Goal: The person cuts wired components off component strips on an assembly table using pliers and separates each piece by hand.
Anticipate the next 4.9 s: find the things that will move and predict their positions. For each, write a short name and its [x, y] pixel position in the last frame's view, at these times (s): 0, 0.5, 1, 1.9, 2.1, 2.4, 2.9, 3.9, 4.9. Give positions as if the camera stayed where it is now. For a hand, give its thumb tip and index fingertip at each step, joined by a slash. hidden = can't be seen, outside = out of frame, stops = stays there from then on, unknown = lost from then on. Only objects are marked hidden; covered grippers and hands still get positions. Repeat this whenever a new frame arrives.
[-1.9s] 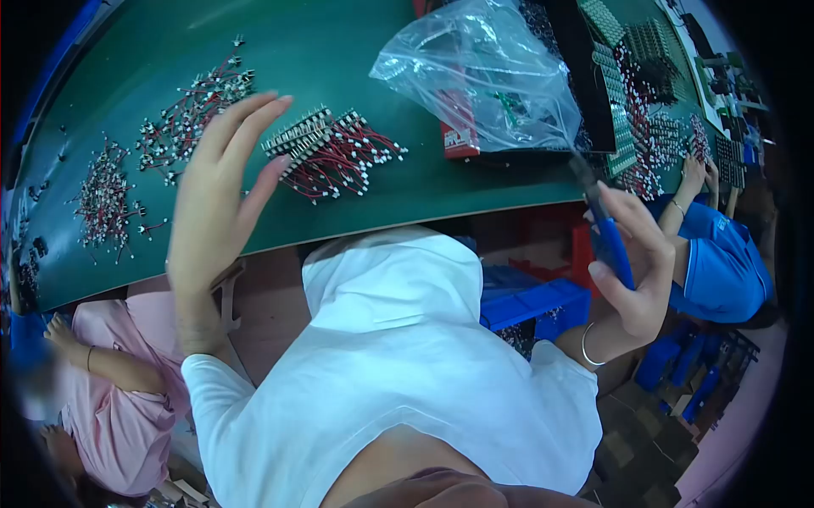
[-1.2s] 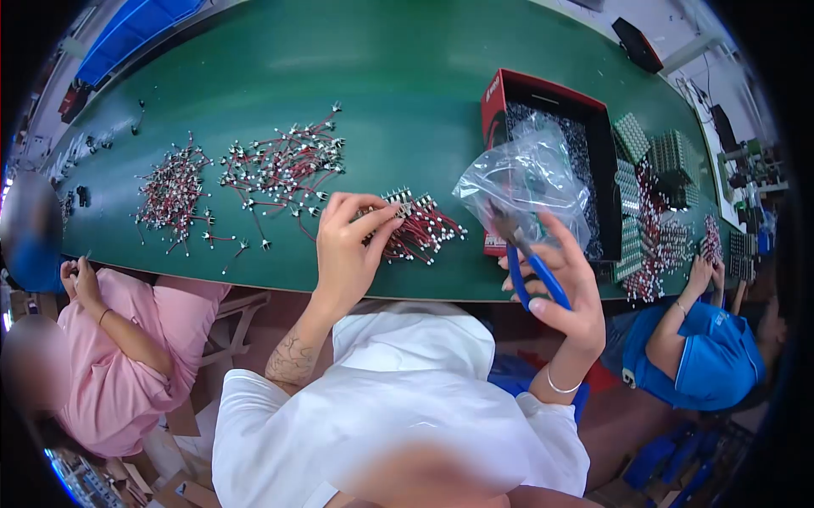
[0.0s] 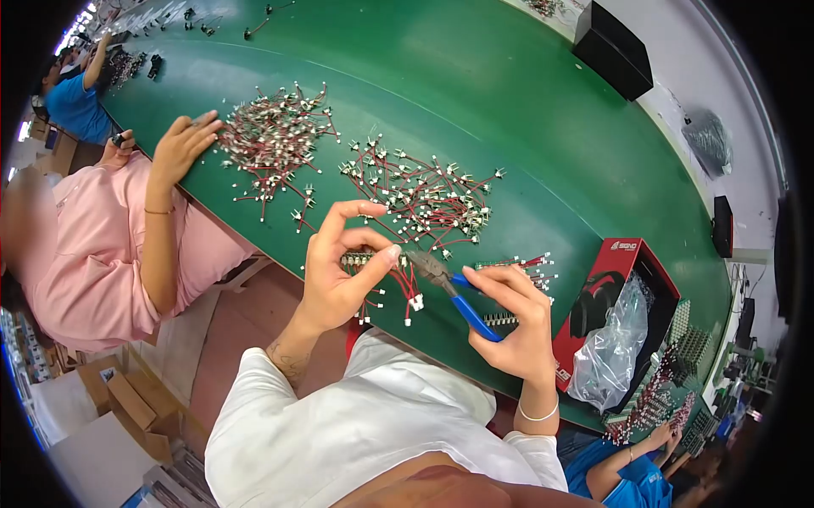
blue-handled cutting pliers: [455, 290] [467, 295] [466, 286] [459, 300] [461, 315] [484, 269] [465, 305] [470, 293] [481, 270]
component strip with red wires: [371, 262] [391, 258] [382, 249] [382, 260] [377, 265] [381, 251] [383, 266] [401, 248] [382, 227]
left hand: [389, 251]/[392, 221] [418, 270]/[419, 253] [418, 259]/[406, 244] [412, 283]/[406, 275] [412, 292]/[403, 274] [413, 261]/[401, 241] [420, 283]/[416, 281] [424, 247]/[418, 239] [407, 233]/[405, 209]
right hand: [479, 324]/[465, 274] [480, 329]/[467, 283] [470, 338]/[457, 299] [476, 338]/[467, 286] [473, 354]/[458, 303] [485, 315]/[491, 266] [483, 336]/[474, 288] [480, 330]/[474, 282] [492, 309]/[501, 259]

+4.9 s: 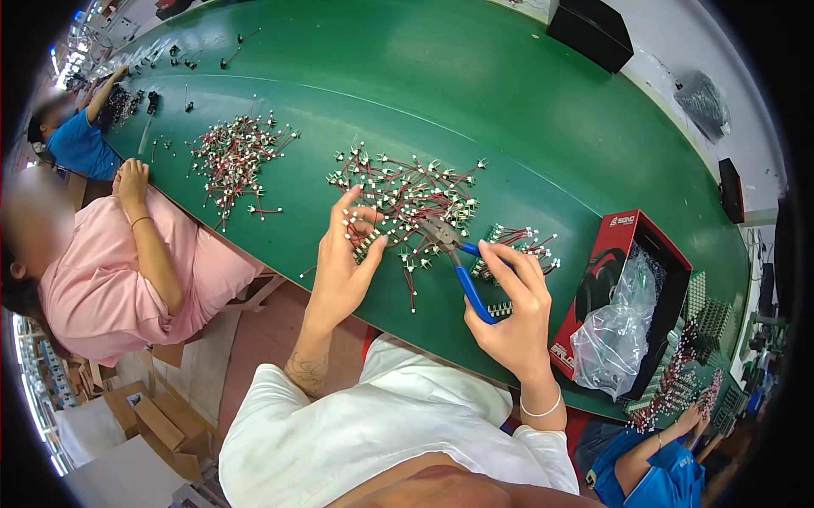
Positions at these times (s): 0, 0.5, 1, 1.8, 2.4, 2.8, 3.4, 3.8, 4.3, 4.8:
blue-handled cutting pliers: [462, 260] [450, 286] [457, 296] [458, 276] [450, 306] [456, 272] [449, 293] [449, 294] [442, 286] [448, 304]
component strip with red wires: [361, 229] [375, 263] [375, 263] [369, 252] [375, 265] [367, 245] [384, 261] [380, 255] [383, 257] [366, 254]
left hand: [386, 232]/[381, 209] [400, 275]/[391, 268] [398, 277]/[391, 268] [385, 257]/[367, 242] [395, 282]/[382, 272] [383, 245]/[373, 231] [392, 263]/[388, 264] [396, 266]/[379, 256] [392, 261]/[387, 258] [388, 272]/[372, 265]
right hand: [479, 299]/[479, 246] [470, 324]/[460, 271] [473, 333]/[457, 286] [469, 314]/[464, 266] [468, 345]/[445, 300] [471, 308]/[466, 258] [466, 329]/[452, 281] [460, 340]/[444, 289] [464, 319]/[454, 268] [466, 342]/[447, 294]

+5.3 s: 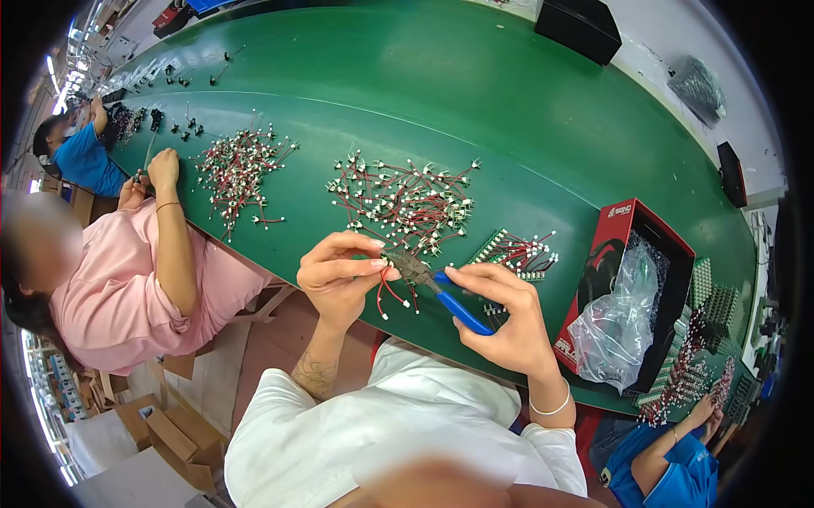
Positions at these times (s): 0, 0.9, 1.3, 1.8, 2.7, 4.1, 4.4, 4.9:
blue-handled cutting pliers: [443, 288] [443, 287] [444, 288] [459, 259] [547, 234] [561, 227] stops
component strip with red wires: [385, 264] [385, 250] [386, 244] hidden hidden hidden hidden hidden
component strip with red wires: hidden hidden hidden hidden [495, 257] [458, 270] [461, 267] [444, 269]
left hand: [393, 273]/[380, 265] [391, 244]/[388, 250] [389, 243]/[391, 251] [349, 227]/[324, 212] [460, 275]/[463, 232] [461, 262]/[461, 233] [465, 263]/[471, 235] [431, 259]/[447, 245]
right hand: [466, 316]/[449, 268] [463, 322]/[447, 274] [464, 322]/[447, 276] [480, 301]/[473, 252] [532, 266]/[566, 220] [540, 269]/[580, 223] stops

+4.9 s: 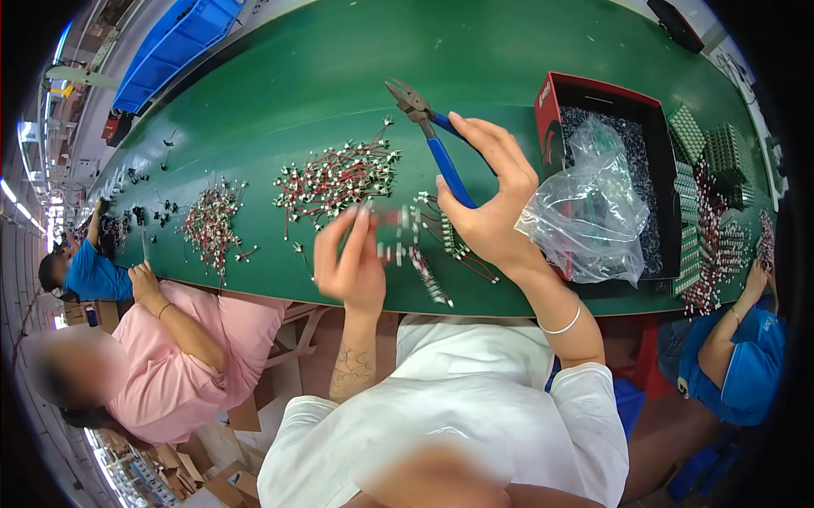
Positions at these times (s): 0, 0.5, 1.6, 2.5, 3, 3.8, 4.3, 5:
blue-handled cutting pliers: [439, 136] [388, 224] [380, 226] [377, 244] [385, 204] [376, 241] stops
component strip with red wires: [378, 229] [311, 250] [286, 245] [294, 248] [291, 230] [301, 245] [292, 236] [305, 239]
left hand: [369, 225]/[371, 205] [319, 247]/[312, 241] [322, 234]/[304, 228] [327, 244]/[311, 244] [312, 224]/[303, 220] [326, 241]/[314, 244] [321, 237]/[303, 234] [324, 240]/[313, 237]
right hand: [450, 186]/[453, 121] [420, 250]/[382, 202] [397, 263]/[381, 244] [407, 269]/[372, 234] [414, 232]/[390, 190] [406, 261]/[372, 226] stops

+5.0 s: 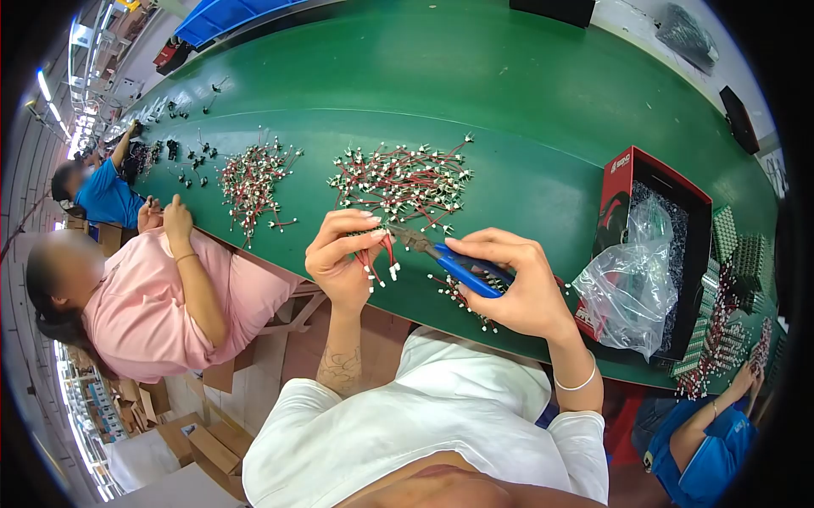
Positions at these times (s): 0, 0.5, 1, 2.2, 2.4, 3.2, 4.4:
blue-handled cutting pliers: [448, 259] [470, 220] [446, 256] [446, 266] [462, 240] [446, 266] [446, 259]
component strip with red wires: [374, 236] [374, 220] [377, 236] [371, 236] [359, 221] [373, 238] [383, 236]
left hand: [388, 240]/[382, 236] [394, 231]/[379, 219] [390, 240]/[383, 238] [382, 243]/[376, 241] [369, 223]/[357, 214] [384, 248]/[369, 241] [390, 247]/[382, 244]
right hand: [470, 289]/[449, 246] [483, 262]/[475, 213] [470, 286]/[449, 243] [468, 299]/[445, 264] [472, 295]/[450, 252] [468, 304]/[443, 264] [469, 290]/[447, 246]

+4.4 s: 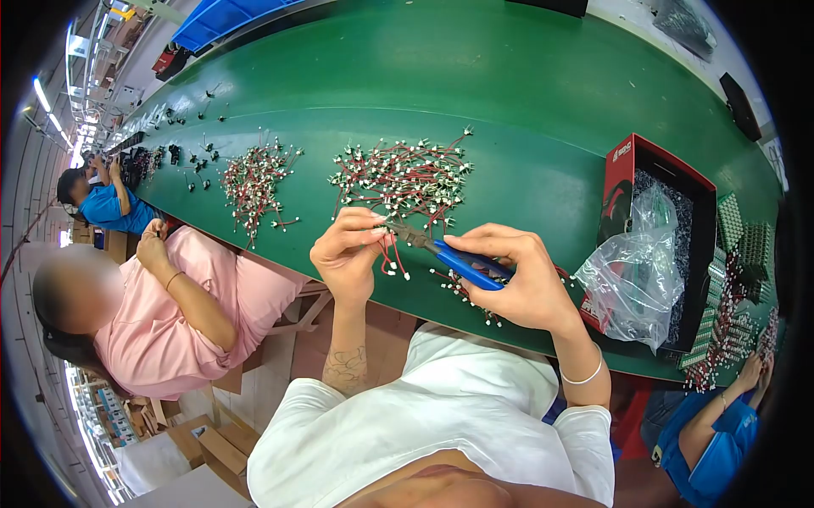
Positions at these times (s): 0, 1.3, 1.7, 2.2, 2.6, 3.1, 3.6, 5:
blue-handled cutting pliers: [448, 254] [449, 255] [451, 245] [464, 238] [488, 200] [498, 194] [504, 187] [458, 239]
component strip with red wires: [384, 232] [385, 229] [390, 215] [356, 188] hidden hidden hidden hidden
component strip with red wires: [473, 300] [473, 300] [473, 300] [473, 300] [473, 300] [462, 263] [444, 232] [370, 236]
left hand: [392, 243]/[384, 240] [389, 236]/[380, 229] [391, 215]/[398, 213] [359, 187]/[376, 194] [473, 315]/[477, 296] [469, 269]/[468, 252] [438, 229]/[471, 233] [381, 243]/[380, 223]
right hand: [472, 285]/[449, 241] [474, 287]/[453, 245] [480, 277]/[461, 237] [484, 275]/[469, 229] [502, 243]/[508, 184] [506, 234]/[513, 179] [511, 231]/[520, 176] [485, 269]/[461, 222]

